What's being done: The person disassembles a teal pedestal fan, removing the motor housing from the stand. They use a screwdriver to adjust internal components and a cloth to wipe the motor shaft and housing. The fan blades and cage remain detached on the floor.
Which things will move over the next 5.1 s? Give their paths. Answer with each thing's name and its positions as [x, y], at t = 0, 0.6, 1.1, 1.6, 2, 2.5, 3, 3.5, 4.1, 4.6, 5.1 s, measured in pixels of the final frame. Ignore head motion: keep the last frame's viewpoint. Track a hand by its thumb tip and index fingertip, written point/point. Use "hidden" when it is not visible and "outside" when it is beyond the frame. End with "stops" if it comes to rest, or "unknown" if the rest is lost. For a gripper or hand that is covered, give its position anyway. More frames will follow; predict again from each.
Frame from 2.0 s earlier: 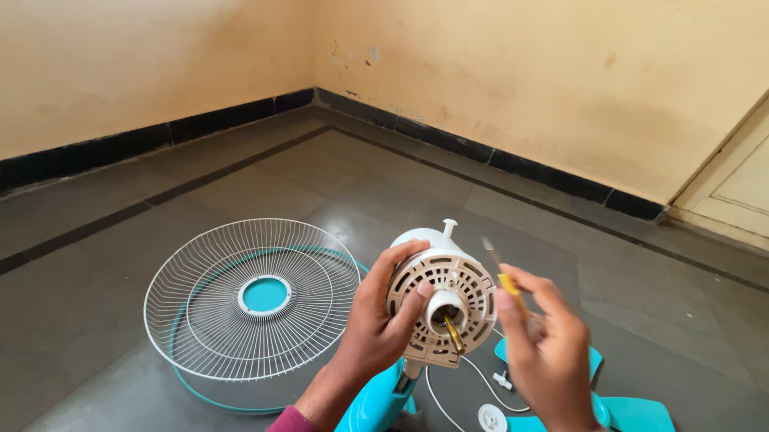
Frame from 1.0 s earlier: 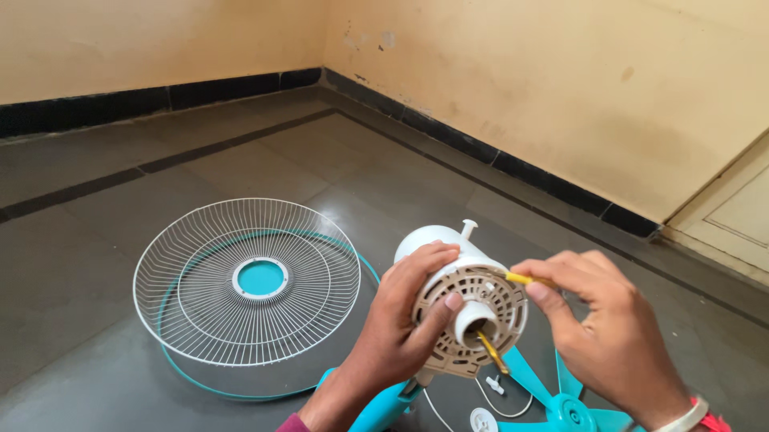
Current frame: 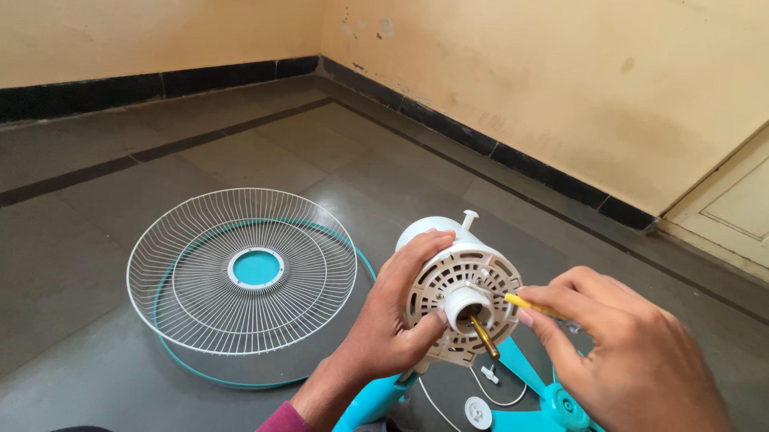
red and yellow screwdriver: [535, 307] [516, 326] [596, 340] [527, 335] [510, 337] [513, 342] [499, 341] [528, 341] [523, 319] [553, 292] [550, 257]
right hand: [531, 318]/[527, 295] [531, 335]/[534, 306] [605, 377]/[573, 301] [501, 295]/[496, 279] [474, 294]/[484, 289] [485, 289]/[492, 288] [475, 290]/[481, 290] [487, 298]/[492, 288] [477, 284]/[480, 277] [499, 268]/[494, 260] [513, 258]/[503, 252]

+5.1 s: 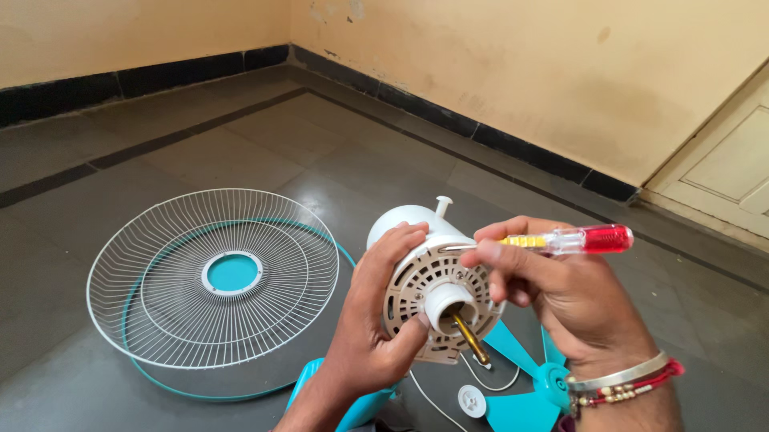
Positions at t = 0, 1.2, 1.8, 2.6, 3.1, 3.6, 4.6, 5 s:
red and yellow screwdriver: [537, 242] [565, 309] [579, 308] [569, 283] [572, 291] [589, 325] [540, 386] [528, 387]
right hand: [498, 246]/[486, 240] [511, 289]/[506, 277] [537, 278]/[521, 281] [536, 251]/[515, 269] [535, 257]/[516, 274] [561, 286]/[535, 295] [498, 341]/[492, 330] [491, 342]/[485, 336]

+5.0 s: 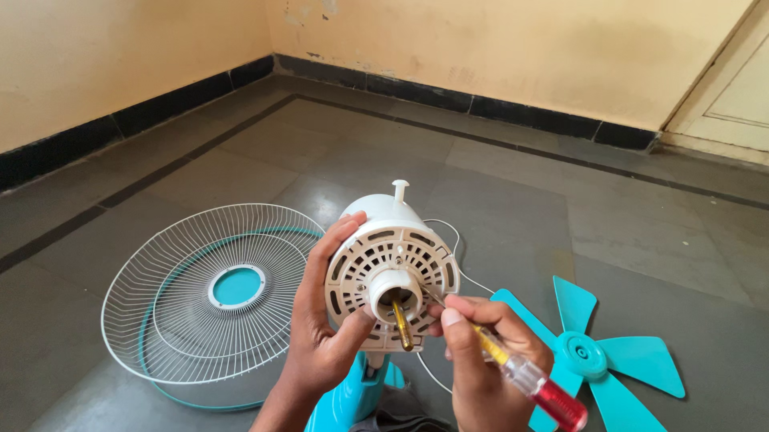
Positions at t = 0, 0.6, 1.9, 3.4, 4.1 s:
red and yellow screwdriver: [496, 353] [506, 345] [471, 373] [458, 369] [477, 367]
teal pedestal fan with white motor housing: [390, 274] [391, 275] [378, 282] stops
left hand: [366, 316]/[355, 224] [368, 316]/[354, 227] [383, 315]/[323, 234] stops
right hand: [454, 313]/[450, 309] [459, 327]/[455, 311] [422, 354]/[445, 350] [419, 350]/[430, 344] [427, 347]/[440, 344]

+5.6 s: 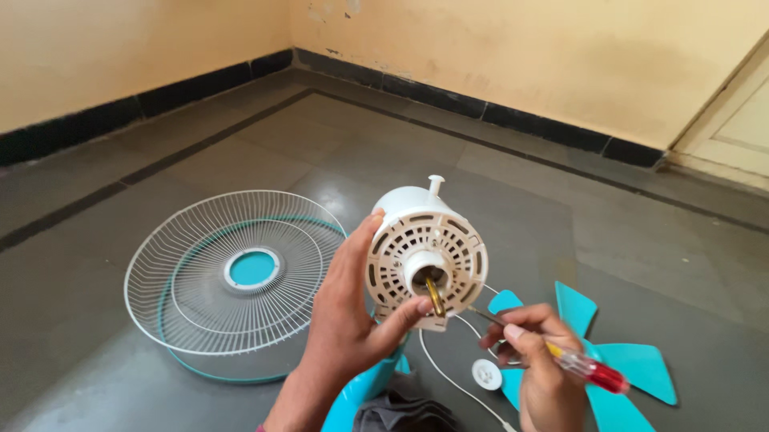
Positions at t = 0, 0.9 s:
red and yellow screwdriver: [552, 350] [475, 414]
left hand: [430, 303]/[373, 216] [397, 378]/[380, 304]
right hand: [515, 332]/[508, 328] [421, 426]/[411, 373]

